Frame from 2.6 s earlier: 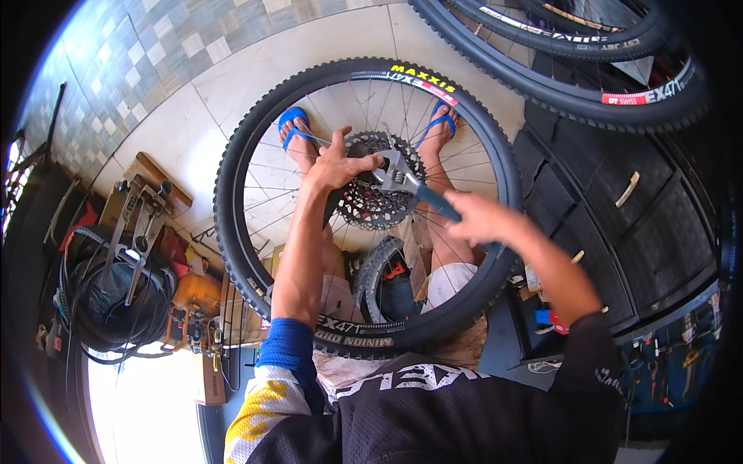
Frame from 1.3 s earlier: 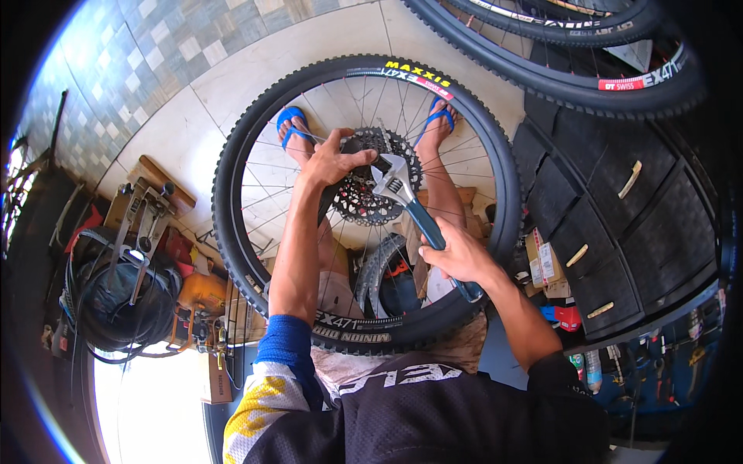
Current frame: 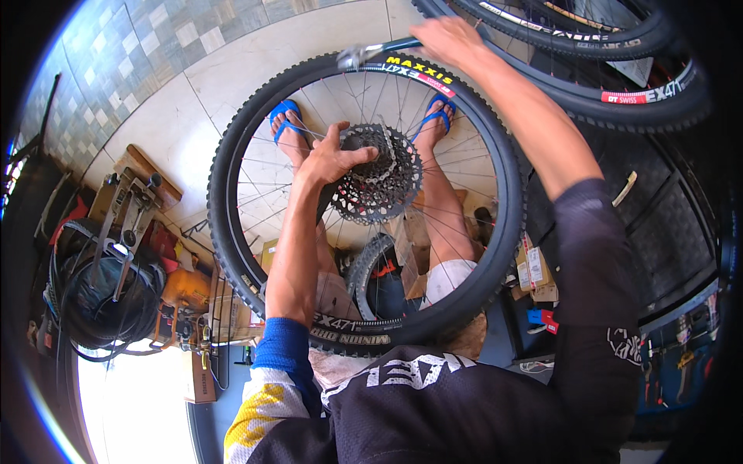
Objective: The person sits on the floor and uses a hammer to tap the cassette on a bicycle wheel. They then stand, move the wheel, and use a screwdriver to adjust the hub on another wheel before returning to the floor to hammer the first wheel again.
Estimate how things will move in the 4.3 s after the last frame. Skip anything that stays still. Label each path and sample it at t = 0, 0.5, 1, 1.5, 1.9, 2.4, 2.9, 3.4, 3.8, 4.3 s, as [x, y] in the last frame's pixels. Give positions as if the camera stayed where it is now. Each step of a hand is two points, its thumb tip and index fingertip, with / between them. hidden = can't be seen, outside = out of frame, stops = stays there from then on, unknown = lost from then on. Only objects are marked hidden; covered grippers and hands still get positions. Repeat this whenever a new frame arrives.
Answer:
adjustable wrench with teal handle: [392, 46] [433, 217] [399, 223] [430, 170] [319, 104] [346, 43] [448, 195] [428, 218] [421, 220] [433, 198]
right hand: [415, 48]/[421, 40] [438, 233]/[442, 219] [397, 252]/[414, 221] [451, 186]/[437, 169] [295, 89]/[292, 89] [352, 13]/[347, 4] [445, 226]/[450, 212] [439, 259]/[446, 249] [429, 262]/[434, 245] [457, 231]/[452, 213]

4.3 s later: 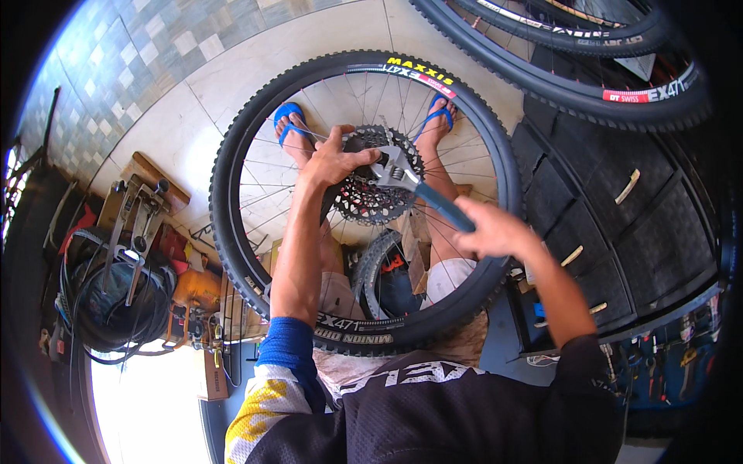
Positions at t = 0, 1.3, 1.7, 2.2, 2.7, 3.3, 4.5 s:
adjustable wrench with teal handle: [435, 201] [434, 221] [420, 223] [413, 221] [401, 117] [402, 56] [423, 216]
right hand: [459, 233]/[454, 215] [451, 256]/[457, 244] [431, 258]/[439, 245] [421, 259]/[429, 239] [416, 99]/[409, 98] [425, 55]/[420, 41] [425, 250]/[429, 244]

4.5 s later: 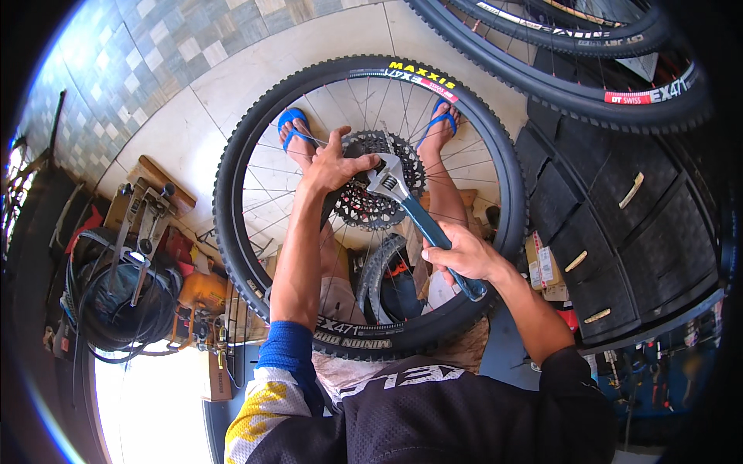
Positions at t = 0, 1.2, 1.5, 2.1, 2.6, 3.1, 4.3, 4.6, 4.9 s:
adjustable wrench with teal handle: [423, 222] [417, 86] [446, 210] [432, 216] [395, 114] [377, 37] [456, 185] [469, 199] [489, 216]
chain whip with flat dark handle: [331, 202] [331, 204] [329, 203] [329, 203] [332, 203] [330, 204] [331, 190] [344, 213] [431, 226]
left hand: [373, 163]/[341, 133] [376, 163]/[346, 132] [376, 164]/[345, 137] [376, 165]/[349, 135] [376, 163]/[343, 134] [374, 161]/[353, 141] [334, 206]/[310, 199] [350, 229]/[332, 222] [419, 237]/[404, 221]
right hand: [425, 255]/[429, 250] [450, 106]/[450, 91] [443, 238]/[444, 225] [440, 247]/[439, 235] [410, 94]/[402, 98] [392, 12]/[396, 13] [444, 198]/[447, 199] [455, 214]/[456, 215] [474, 234]/[472, 233]

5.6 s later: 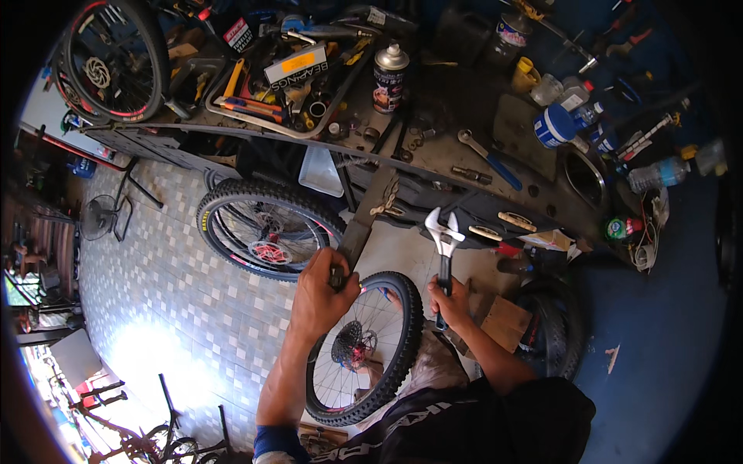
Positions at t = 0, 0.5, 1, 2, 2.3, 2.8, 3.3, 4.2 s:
adjustable wrench with teal handle: [445, 267] [460, 264] [400, 199] hidden hidden hidden hidden hidden
chain whip with flat dark handle: [354, 238] [301, 52] [287, 60] [281, 80] stops
bicycle cassette: [347, 345] [347, 345] [347, 345] [347, 345] [347, 345] [347, 345] [347, 345] [369, 347]
small black lockring socket: hidden hidden hidden [260, 291] [290, 267] [369, 132] hidden hidden
left hand: [354, 278]/[339, 270] [305, 82]/[288, 71] [300, 64]/[291, 57] [261, 290]/[268, 283] [280, 263]/[295, 256] [314, 308]/[328, 306] [320, 354]/[322, 355] [351, 363]/[359, 368]
right hand: [429, 285]/[431, 285] [446, 280]/[446, 280] [398, 220]/[388, 211] [291, 118]/[297, 97] [293, 283]/[278, 259] [360, 137]/[363, 124] [324, 242]/[324, 229] [370, 323]/[380, 320]

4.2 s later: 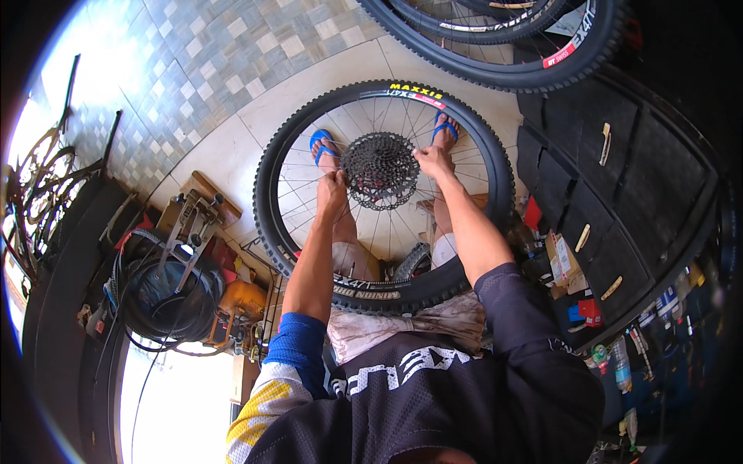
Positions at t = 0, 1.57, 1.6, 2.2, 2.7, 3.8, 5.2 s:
Maxxis bicycle wheel with red hub: [383, 196] [383, 196] [383, 196] [374, 175] [410, 138] [403, 145] [388, 115]
bicycle cassette: [380, 169] [521, 182] [547, 196] [593, 441] [615, 394] hidden hidden
left hand: [341, 169]/[341, 180] [402, 212]/[402, 204] [409, 230]/[406, 219] [388, 264]/[425, 228] [437, 208]/[466, 155] [424, 212]/[442, 176] [394, 157]/[419, 113]
right hand: [411, 149]/[418, 153] [555, 200]/[563, 178] [569, 221]/[578, 201] [585, 433]/[579, 451] [607, 399]/[613, 404] unknown

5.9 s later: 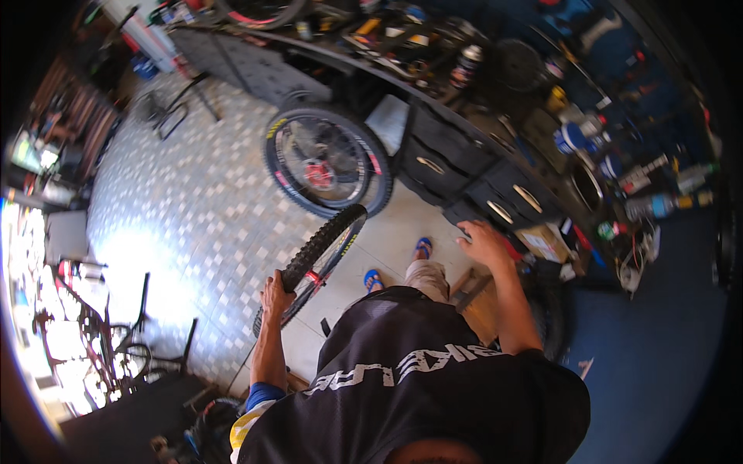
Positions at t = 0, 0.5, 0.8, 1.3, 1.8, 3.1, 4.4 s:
Maxxis bicycle wheel with red hub: [311, 269] [276, 305] [257, 294] [240, 258] [241, 255] [245, 286] [347, 105]
small dark hand tool: [464, 235] [365, 155] [268, 100] hidden hidden [375, 232] [485, 253]
left hand: [292, 296]/[280, 276] [271, 306]/[254, 305] [250, 295]/[237, 301] [236, 265]/[223, 275] [238, 269]/[226, 274] [236, 295]/[225, 296] [82, 271]/[50, 181]
right hand: [458, 240]/[459, 225] [360, 163]/[357, 147] [265, 107]/[267, 94] [250, 54]/[261, 36] [256, 38]/[269, 29] [366, 232]/[383, 228] [478, 256]/[490, 252]

